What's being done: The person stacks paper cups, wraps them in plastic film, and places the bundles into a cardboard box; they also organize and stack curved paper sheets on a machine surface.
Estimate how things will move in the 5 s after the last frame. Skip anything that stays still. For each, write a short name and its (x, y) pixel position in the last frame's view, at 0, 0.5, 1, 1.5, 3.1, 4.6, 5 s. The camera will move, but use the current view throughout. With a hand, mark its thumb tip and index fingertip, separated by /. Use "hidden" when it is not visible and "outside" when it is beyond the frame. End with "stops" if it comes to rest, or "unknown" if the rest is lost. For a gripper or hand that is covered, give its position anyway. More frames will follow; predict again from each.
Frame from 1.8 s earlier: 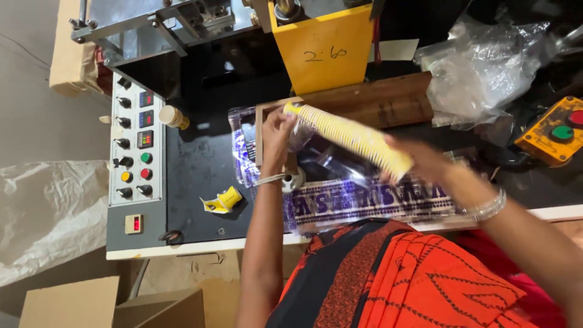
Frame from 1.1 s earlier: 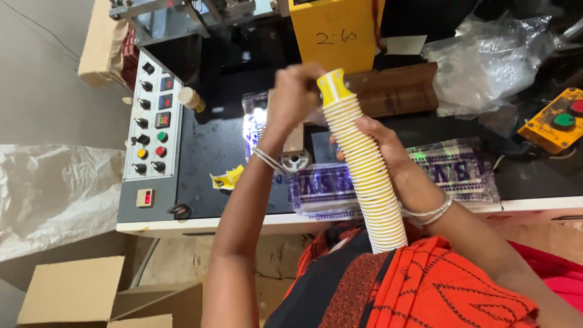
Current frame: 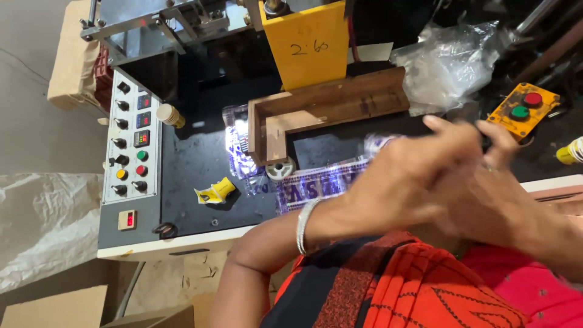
long stack of yellow paper cups: (387, 155) (418, 190) (484, 196) (431, 113) outside hidden hidden
clear plastic sleeve with purple print: (383, 150) (411, 169) (480, 187) (431, 108) outside hidden hidden
crumpled yellow paper cup: (215, 191) (215, 191) (215, 191) (215, 191) (215, 191) (215, 191) (206, 181)
left hand: (453, 168)/(452, 149) (398, 105)/(409, 86) (455, 206)/(460, 208) (414, 58)/(437, 82) outside unknown
right hand: (432, 203)/(430, 187) (480, 163)/(473, 149) (507, 153)/(508, 131) (504, 75)/(489, 62) outside (235, 166)/(234, 161) (225, 191)/(197, 182)

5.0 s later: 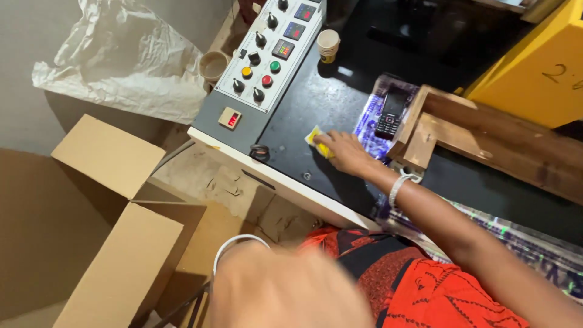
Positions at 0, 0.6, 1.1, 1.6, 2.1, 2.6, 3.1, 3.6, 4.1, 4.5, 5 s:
crumpled yellow paper cup: (320, 142) (349, 119) (363, 132) (345, 150) (356, 154) (411, 203) (453, 232) (398, 234) (272, 230) (197, 216) (170, 125)
left hand: (372, 190)/(374, 162) (337, 132)/(335, 130) (338, 140)/(338, 131) (334, 145)/(335, 140) (357, 167)/(361, 143) (395, 202)/(409, 186) (456, 235)/(457, 207) (391, 234)/(397, 221) (267, 234)/(265, 221) (197, 208)/(207, 206) (148, 124)/(166, 115)
right hand: (332, 164)/(314, 138) (343, 152)/(367, 116) (345, 142)/(360, 121) (341, 171)/(337, 129) (352, 169)/(363, 145) (410, 224)/(437, 178) (476, 257)/(473, 223) (410, 237)/(397, 228) (278, 234)/(276, 227) (202, 223)/(175, 204) (177, 133)/(162, 119)

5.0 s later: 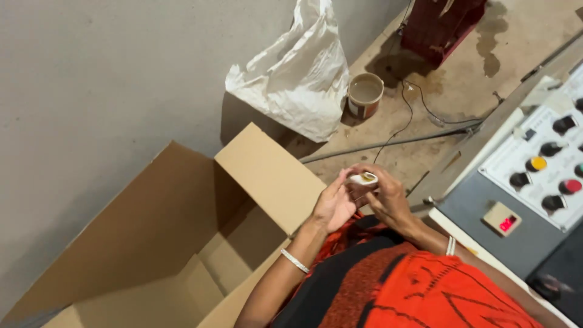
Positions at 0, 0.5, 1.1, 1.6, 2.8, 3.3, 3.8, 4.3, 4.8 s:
crumpled yellow paper cup: (363, 180) (336, 68) hidden hidden hidden hidden hidden hidden hidden
thick stack of curved paper cup blanks: hidden hidden hidden hidden hidden outside outside outside (494, 11)
left hand: (343, 173)/(361, 166) (333, 47)/(334, 51) (318, 52)/(308, 52) (431, 80)/(446, 81) (485, 50)/(485, 54) outside (503, 3)/outside outside outside
right hand: (365, 192)/(357, 170) (398, 100)/(416, 56) outside outside (529, 18)/(520, 14) outside outside outside/(504, 6) (498, 10)/(494, 11)

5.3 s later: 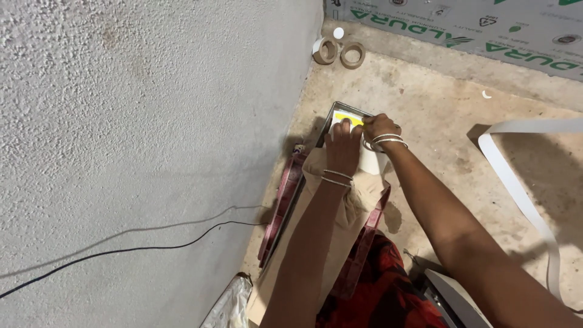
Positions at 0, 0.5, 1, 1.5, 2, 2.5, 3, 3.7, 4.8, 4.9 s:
beige cloth cover: (321, 232) (321, 232) (321, 232) (321, 232) (317, 228) (304, 228) (308, 228) (308, 225) (269, 251) (269, 251)
thick stack of curved paper cup blanks: (363, 141) (363, 149) (361, 152) (359, 147) (350, 138) (343, 135) (348, 129) (350, 123) (388, 164) (384, 204)
left hand: (356, 137)/(358, 126) (353, 139)/(358, 126) (349, 156)/(348, 135) (348, 154)/(348, 129) (343, 173)/(341, 161) (340, 175)/(340, 155) (343, 172)/(342, 152) (349, 173)/(347, 154) (323, 176)/(319, 159) (311, 200)/(311, 180)
right hand: (361, 126)/(363, 121) (360, 130)/(357, 127) (365, 128)/(361, 126) (366, 128)/(365, 123) (352, 132)/(346, 119) (345, 162)/(346, 111) (350, 157)/(353, 98) (352, 159)/(339, 107) (387, 179)/(359, 142) (385, 213)/(349, 181)

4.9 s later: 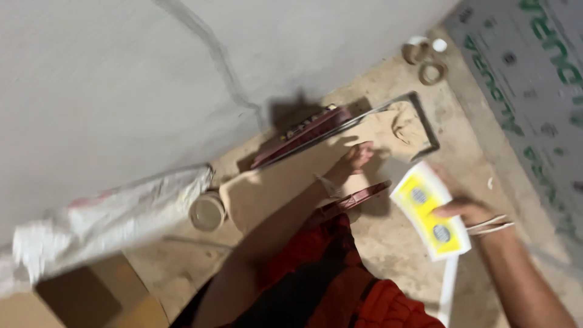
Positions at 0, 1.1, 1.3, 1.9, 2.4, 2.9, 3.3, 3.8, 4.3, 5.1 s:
thick stack of curved paper cup blanks: (430, 211) (177, 270) (65, 327) outside outside outside outside outside outside outside
left hand: (367, 157)/(374, 146) (233, 220)/(216, 168) (128, 248)/(126, 213) outside outside outside outside outside outside outside
right hand: (439, 216)/(423, 174) (252, 189)/(247, 170) (165, 228)/(162, 217) outside outside (48, 286)/(54, 288) outside outside outside outside

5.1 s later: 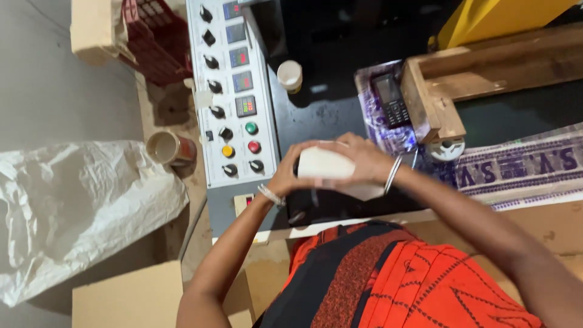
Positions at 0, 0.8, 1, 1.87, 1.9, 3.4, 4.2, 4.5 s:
thick stack of curved paper cup blanks: (335, 170) (349, 177) (366, 214) (377, 237) stops
thin bunch of curved paper cup blanks: hidden hidden hidden (374, 173) (378, 188) (358, 206) stops
thin bunch of curved paper cup blanks: hidden hidden hidden hidden hidden (346, 144) (374, 215) (373, 216)
left hand: (320, 182)/(316, 144) (324, 154)/(312, 151) (337, 175)/(309, 144) (346, 189)/(344, 160) (353, 203)/(349, 173) (327, 165)/(329, 137) (356, 225)/(354, 208) (351, 215)/(352, 213)
right hand: (336, 185)/(319, 140) (367, 146)/(365, 133) (369, 158)/(383, 117) (385, 182)/(382, 151) (390, 194)/(385, 163) (360, 161)/(359, 128) (392, 220)/(384, 196) (391, 215)/(389, 205)

